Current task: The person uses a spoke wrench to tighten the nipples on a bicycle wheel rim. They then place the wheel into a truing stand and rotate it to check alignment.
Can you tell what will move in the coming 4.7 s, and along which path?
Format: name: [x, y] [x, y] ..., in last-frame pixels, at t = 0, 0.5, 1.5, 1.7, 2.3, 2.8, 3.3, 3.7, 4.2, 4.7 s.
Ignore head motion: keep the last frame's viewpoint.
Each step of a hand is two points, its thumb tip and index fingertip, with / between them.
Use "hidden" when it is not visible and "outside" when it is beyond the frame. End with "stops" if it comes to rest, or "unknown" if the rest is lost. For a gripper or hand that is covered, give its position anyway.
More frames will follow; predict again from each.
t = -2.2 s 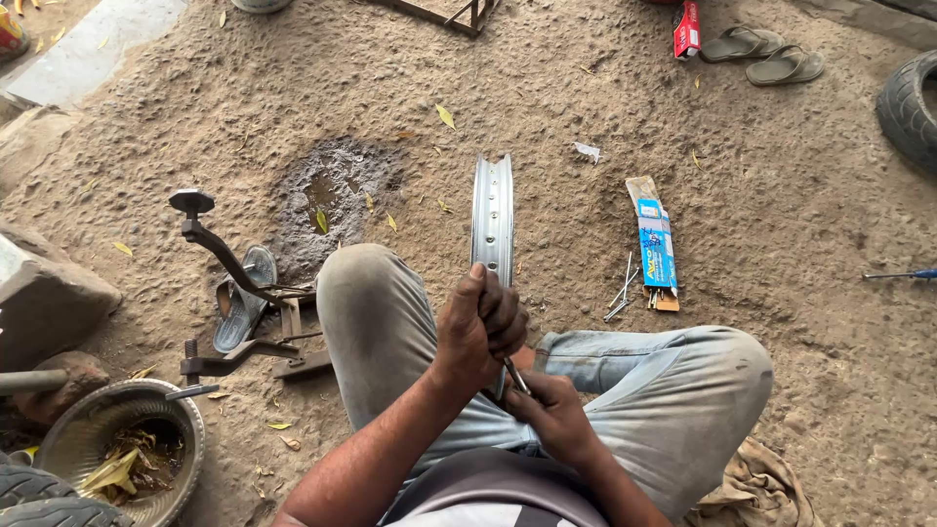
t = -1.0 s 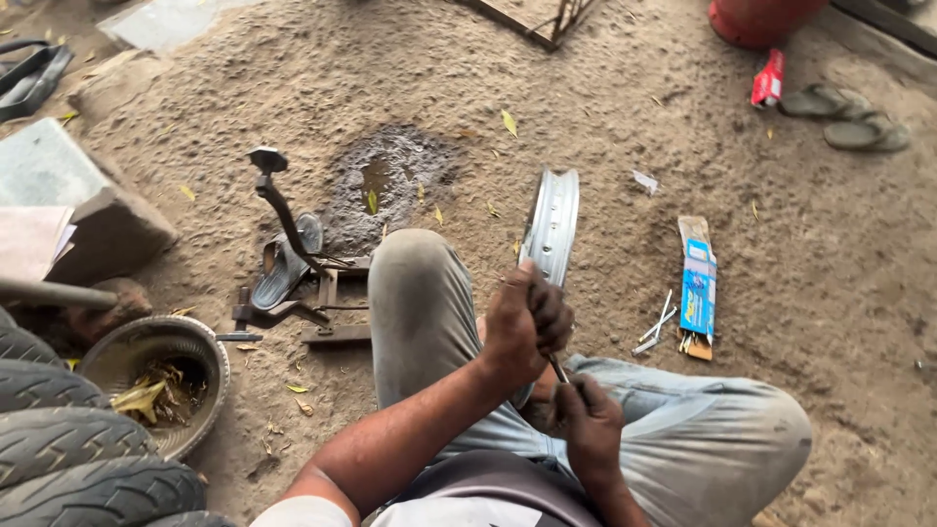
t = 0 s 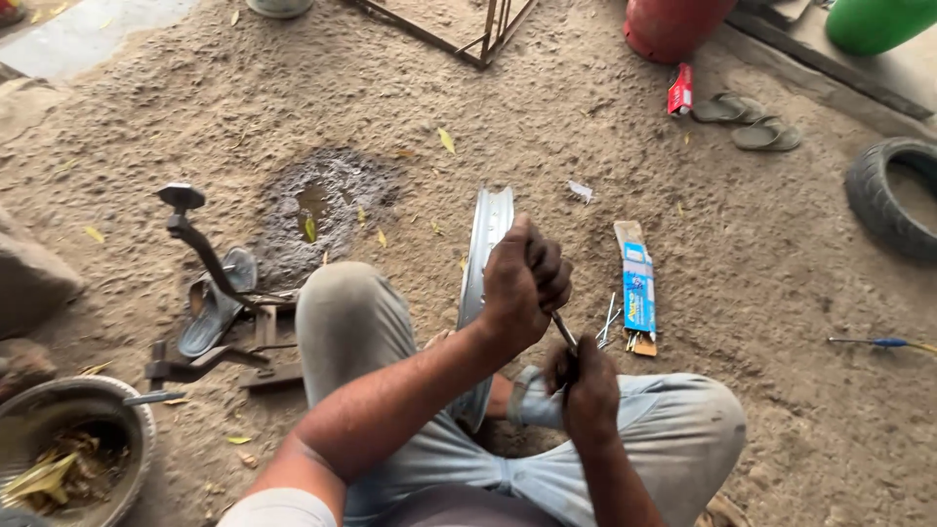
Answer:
metal axle rod with nut: [548, 299] [539, 314] [519, 307] [522, 308] [531, 313] stops
small dark greasy rag: [561, 370] [536, 373] [531, 365] [542, 358] [544, 358] [530, 352] [531, 358] [551, 352] [547, 353] [539, 354]
left hand: [517, 220]/[524, 260] [534, 239]/[532, 274] [501, 230]/[506, 265] [508, 230]/[511, 267] [524, 231]/[523, 268] stops
right hand: [587, 331]/[556, 363] [562, 342]/[541, 369] [543, 346]/[527, 353] [525, 354]/[529, 351] [530, 357]/[537, 353] [548, 344]/[529, 349] [553, 347]/[522, 359] [540, 351]/[543, 350] [537, 353]/[547, 345] [541, 357]/[537, 345]

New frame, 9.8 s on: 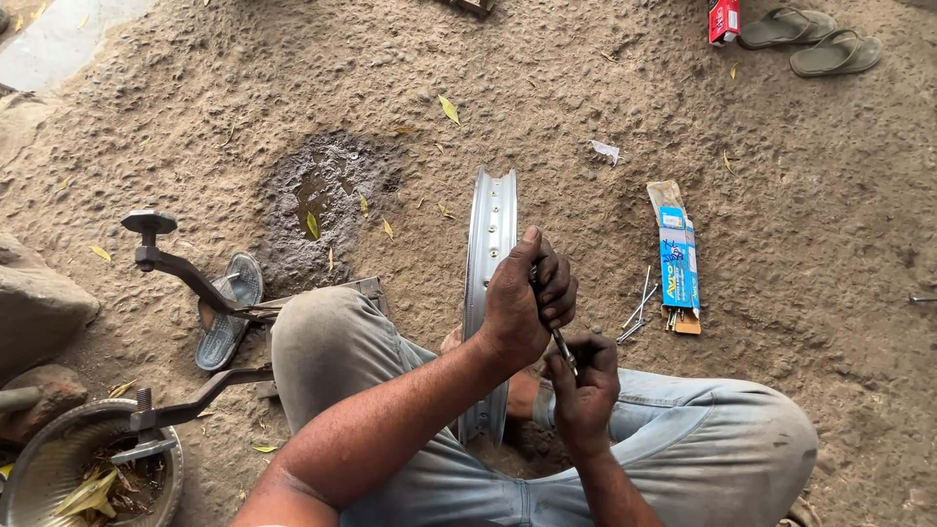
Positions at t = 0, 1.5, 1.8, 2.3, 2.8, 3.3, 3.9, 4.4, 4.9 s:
small dark greasy rag: [577, 356] [551, 362] [572, 355] [554, 361] [545, 367] [546, 368] [572, 365] [564, 367] [558, 359]
left hand: [528, 231]/[537, 277] [527, 232]/[538, 277] [525, 234]/[536, 276] [529, 234]/[537, 275] [530, 233]/[537, 277] [535, 239]/[541, 280] [519, 240]/[529, 285] [512, 235]/[525, 287] [510, 239]/[525, 283]
right hand: [562, 359]/[570, 347] [568, 358]/[559, 345] [562, 358]/[561, 345] [559, 358]/[560, 342] [565, 358]/[546, 349] [570, 359]/[547, 351] [549, 367]/[562, 356] [548, 374]/[565, 354] [546, 369]/[555, 355]

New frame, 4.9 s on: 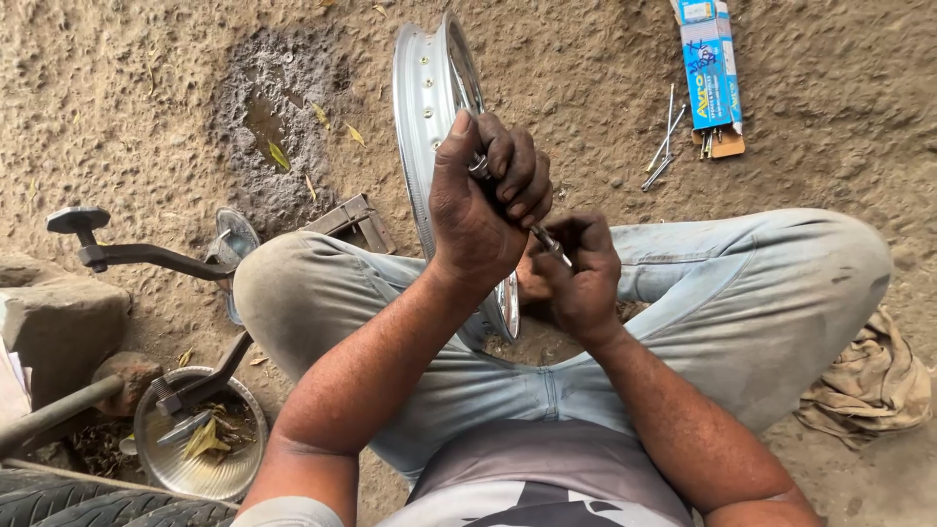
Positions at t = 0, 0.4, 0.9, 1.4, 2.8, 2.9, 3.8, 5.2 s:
metal axle rod with nut: [520, 211] [516, 214] [517, 215] [520, 213] [519, 217] [519, 217] [512, 207] [600, 170]
small dark greasy rag: [561, 239] [539, 263] [541, 261] [538, 259] [563, 244] [562, 247] [539, 259] [590, 224]
left hand: [452, 118]/[490, 168] [451, 118]/[491, 174] [457, 120]/[494, 175] [455, 120]/[496, 176] [447, 120]/[492, 176] [443, 120]/[491, 176] [444, 119]/[491, 174] [591, 163]/[606, 165]
right hand: [547, 254]/[558, 233] [553, 253]/[526, 251] [552, 246]/[534, 246] [545, 253]/[534, 247] [548, 262]/[558, 231] [541, 252]/[549, 240] [556, 260]/[536, 245] [599, 217]/[595, 182]

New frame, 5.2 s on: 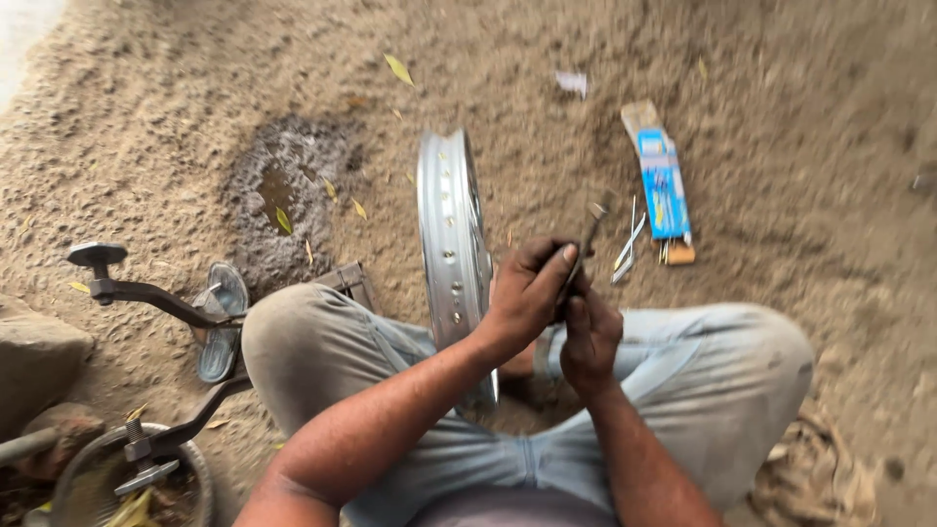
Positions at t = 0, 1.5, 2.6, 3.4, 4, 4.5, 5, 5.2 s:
metal axle rod with nut: [578, 259] [583, 246] [585, 238] [580, 244] [574, 233] stops
small dark greasy rag: [568, 305] [560, 319] [553, 319] [554, 321] [560, 307] [566, 295] [557, 300] [556, 300]
left hand: [571, 252]/[583, 255] [608, 265]/[600, 254] [599, 266]/[596, 255] [599, 270]/[587, 249] [600, 260]/[592, 252] [587, 254]/[586, 237] stops
right hand: [577, 298]/[573, 270] [607, 300]/[574, 302] [591, 296]/[556, 295] [595, 301]/[561, 306] [583, 295]/[562, 301] [578, 280]/[564, 283] [574, 284]/[555, 295] [578, 284]/[555, 287]

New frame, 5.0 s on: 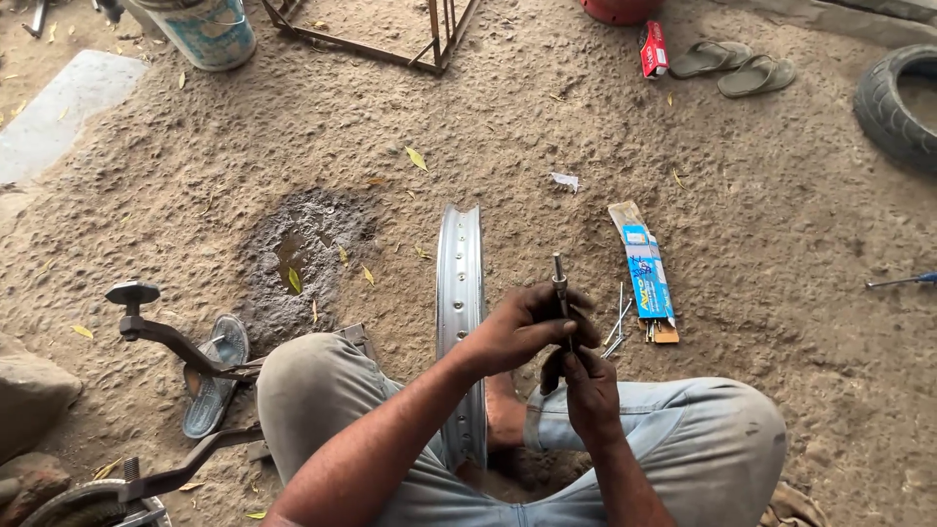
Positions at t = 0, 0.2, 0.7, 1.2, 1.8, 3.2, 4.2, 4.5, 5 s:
left hand: [581, 323]/[585, 314] [579, 326]/[578, 314] [578, 328]/[584, 309] [577, 320]/[570, 311] [581, 325]/[573, 315] [574, 325]/[570, 316] [583, 328]/[571, 323] [579, 327]/[566, 320] [578, 328]/[579, 311]
right hand: [568, 355]/[550, 365] [572, 355]/[550, 358] [578, 354]/[553, 361] [575, 354]/[550, 359] [582, 355]/[554, 365] [588, 357]/[554, 368] stops

